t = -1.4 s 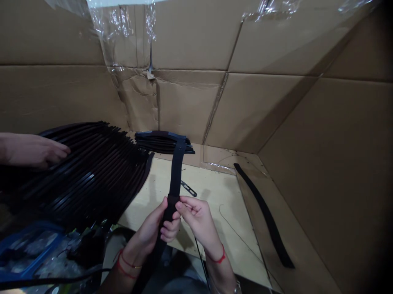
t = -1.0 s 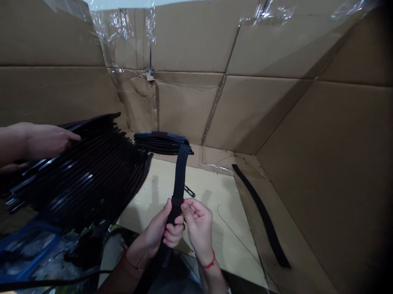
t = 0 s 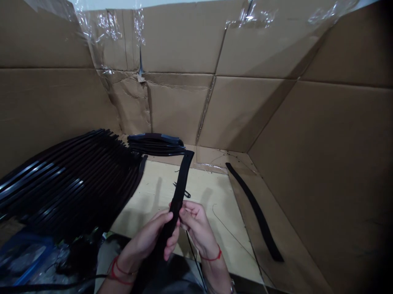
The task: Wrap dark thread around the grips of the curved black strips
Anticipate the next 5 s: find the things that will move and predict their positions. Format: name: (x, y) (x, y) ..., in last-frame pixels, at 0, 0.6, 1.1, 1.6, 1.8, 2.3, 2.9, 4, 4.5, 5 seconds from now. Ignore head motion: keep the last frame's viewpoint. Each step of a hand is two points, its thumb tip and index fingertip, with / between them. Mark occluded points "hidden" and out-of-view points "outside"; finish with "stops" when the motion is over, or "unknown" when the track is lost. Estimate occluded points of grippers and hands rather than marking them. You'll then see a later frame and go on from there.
curved black strip: (173, 217) (166, 209) (165, 219) (164, 215) (164, 218) (166, 223) (166, 222) (158, 205) (166, 204) (160, 205)
dark thread: (192, 249) (177, 217) (184, 242) (186, 250) (189, 258) (195, 282) (189, 263) (200, 274) (190, 259) (172, 234)
left hand: (173, 211)/(177, 221) (168, 206)/(171, 214) (168, 201)/(176, 211) (165, 205)/(169, 218) (161, 208)/(167, 227) (165, 209)/(167, 234) (165, 208)/(170, 229) (160, 192)/(159, 198) (172, 191)/(173, 191) (161, 195)/(162, 201)
right hand: (177, 208)/(170, 208) (173, 204)/(171, 207) (171, 208)/(165, 202) (165, 203)/(163, 208) (167, 207)/(167, 215) (172, 207)/(175, 219) (170, 210)/(165, 214) outside unknown

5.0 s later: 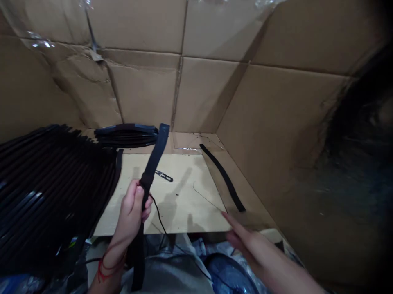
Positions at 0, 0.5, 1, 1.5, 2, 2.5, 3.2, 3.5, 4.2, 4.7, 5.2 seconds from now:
curved black strip: (144, 194) (145, 193) (147, 198) (149, 210) (149, 207) (149, 211) (150, 210) (150, 206) (147, 207) (144, 197) (146, 210)
dark thread: (160, 217) (166, 238) (170, 229) (172, 229) (175, 234) (171, 233) (170, 232) (168, 231) (167, 231) (170, 233) (170, 233)
left hand: (144, 184)/(146, 189) (145, 196)/(148, 193) (148, 195)/(151, 200) (147, 195)/(155, 202) (146, 191)/(154, 212) (146, 195)/(153, 215) (145, 197)/(156, 213) (156, 205)/(155, 198) (146, 193)/(155, 206) (145, 194)/(152, 203) (146, 195)/(154, 216)
right hand: (237, 237)/(229, 215) (147, 190)/(145, 200) (155, 194)/(157, 213) (154, 198)/(155, 189) (149, 197)/(148, 199) (153, 195)/(154, 202) (154, 196)/(148, 199) (153, 197)/(148, 195) (152, 198)/(147, 195) (145, 192)/(144, 190) (154, 194)/(148, 198)

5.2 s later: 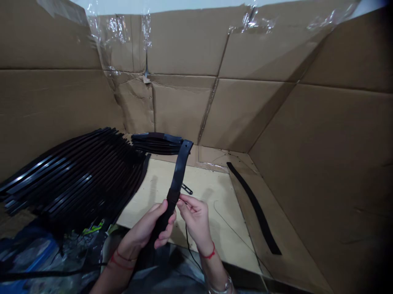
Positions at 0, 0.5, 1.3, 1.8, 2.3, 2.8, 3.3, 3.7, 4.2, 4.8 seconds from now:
curved black strip: (167, 212) (174, 217) (167, 208) (172, 200) (168, 211) (162, 202) (162, 206) (163, 210) (166, 205) (172, 205)
left hand: (168, 198)/(173, 220) (173, 203)/(175, 233) (169, 198)/(172, 205) (173, 203)/(176, 204) (167, 199)/(174, 216) (166, 201)/(170, 199) (158, 197)/(167, 212) (161, 197)/(170, 217) (168, 198)/(170, 212) (171, 204)/(174, 215)
right hand: (177, 198)/(171, 202) (176, 208)/(168, 205) (176, 197)/(171, 196) (174, 196)/(173, 194) (174, 198)/(168, 200) (167, 194)/(163, 191) (165, 197)/(163, 203) (168, 205)/(160, 201) (168, 193)/(165, 197) (172, 200)/(168, 200)

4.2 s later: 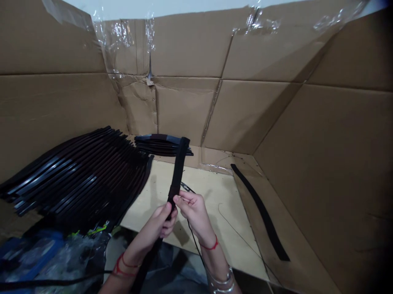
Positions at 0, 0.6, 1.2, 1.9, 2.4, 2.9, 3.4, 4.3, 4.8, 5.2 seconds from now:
curved black strip: (170, 207) (176, 208) (169, 211) (170, 215) (175, 215) (179, 210) (180, 216) (186, 205) (188, 205) (187, 209)
dark thread: (193, 238) (194, 244) (194, 253) (197, 256) (197, 265) (197, 262) (197, 249) (199, 240) (198, 242) (200, 250)
left hand: (172, 200)/(174, 215) (175, 207)/(178, 218) (167, 208)/(172, 224) (170, 205)/(174, 224) (173, 200)/(176, 227) (179, 198)/(181, 222) (178, 206)/(180, 233) (183, 211)/(182, 221) (184, 215)/(180, 228) (189, 222)/(182, 223)
right hand: (172, 196)/(169, 200) (177, 203)/(172, 203) (177, 204)/(174, 209) (170, 205)/(169, 212) (182, 202)/(180, 214) (185, 199)/(181, 211) (185, 210)/(174, 207) (190, 199)/(184, 204) (194, 200)/(194, 211) (190, 205)/(183, 203)

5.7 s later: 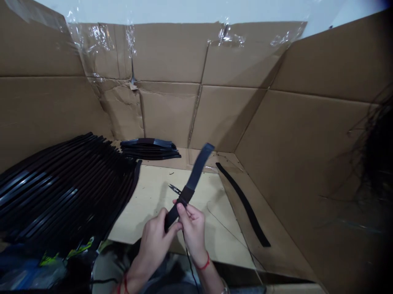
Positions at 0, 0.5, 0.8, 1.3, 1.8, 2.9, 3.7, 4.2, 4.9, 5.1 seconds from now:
curved black strip: (176, 210) (177, 209) (176, 210) (181, 213) (181, 215) (184, 218) (192, 159) (194, 153) stops
dark thread: (188, 257) (193, 262) (191, 261) (195, 256) (195, 256) (195, 255) (203, 184) (205, 180) (207, 191) (205, 182)
left hand: (179, 224)/(170, 227) (171, 216)/(171, 228) (172, 219)/(172, 226) (176, 222)/(174, 236) (175, 210)/(177, 231) unknown
right hand: (180, 207)/(174, 206) (174, 208)/(172, 215) (175, 209)/(174, 206) (179, 209)/(174, 209) (176, 210)/(172, 211) (177, 212)/(176, 214) (194, 154)/(185, 157) (196, 148)/(196, 158) (197, 151)/(195, 156) (195, 152)/(189, 152)

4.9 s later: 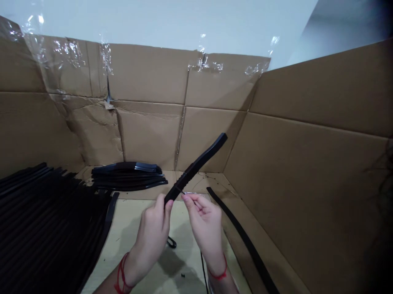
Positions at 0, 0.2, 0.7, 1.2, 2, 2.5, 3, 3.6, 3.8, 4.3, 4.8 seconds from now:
curved black strip: (174, 193) (177, 193) (179, 202) (178, 194) (182, 193) (197, 205) (186, 205) (202, 225) (183, 219) (191, 195) (199, 198)
dark thread: (203, 263) (198, 244) (200, 252) (194, 251) (197, 254) (220, 255) (212, 273) outside outside (214, 280) (209, 253)
left hand: (170, 200)/(169, 209) (172, 200)/(172, 211) (179, 204)/(180, 218) (179, 203)/(174, 212) (183, 208)/(181, 214) (188, 220)/(184, 238) (188, 220)/(183, 228) (198, 253)/(194, 272) (182, 250)/(176, 272) (182, 208)/(182, 221) (186, 220)/(184, 224)
right hand: (183, 190)/(181, 196) (180, 194)/(174, 189) (179, 192)/(176, 197) (176, 195)/(170, 198) (184, 191)/(180, 190) (203, 197)/(195, 196) (195, 199)/(183, 203) (209, 209)/(214, 230) (192, 214)/(201, 229) (195, 199)/(194, 212) (200, 199)/(187, 200)

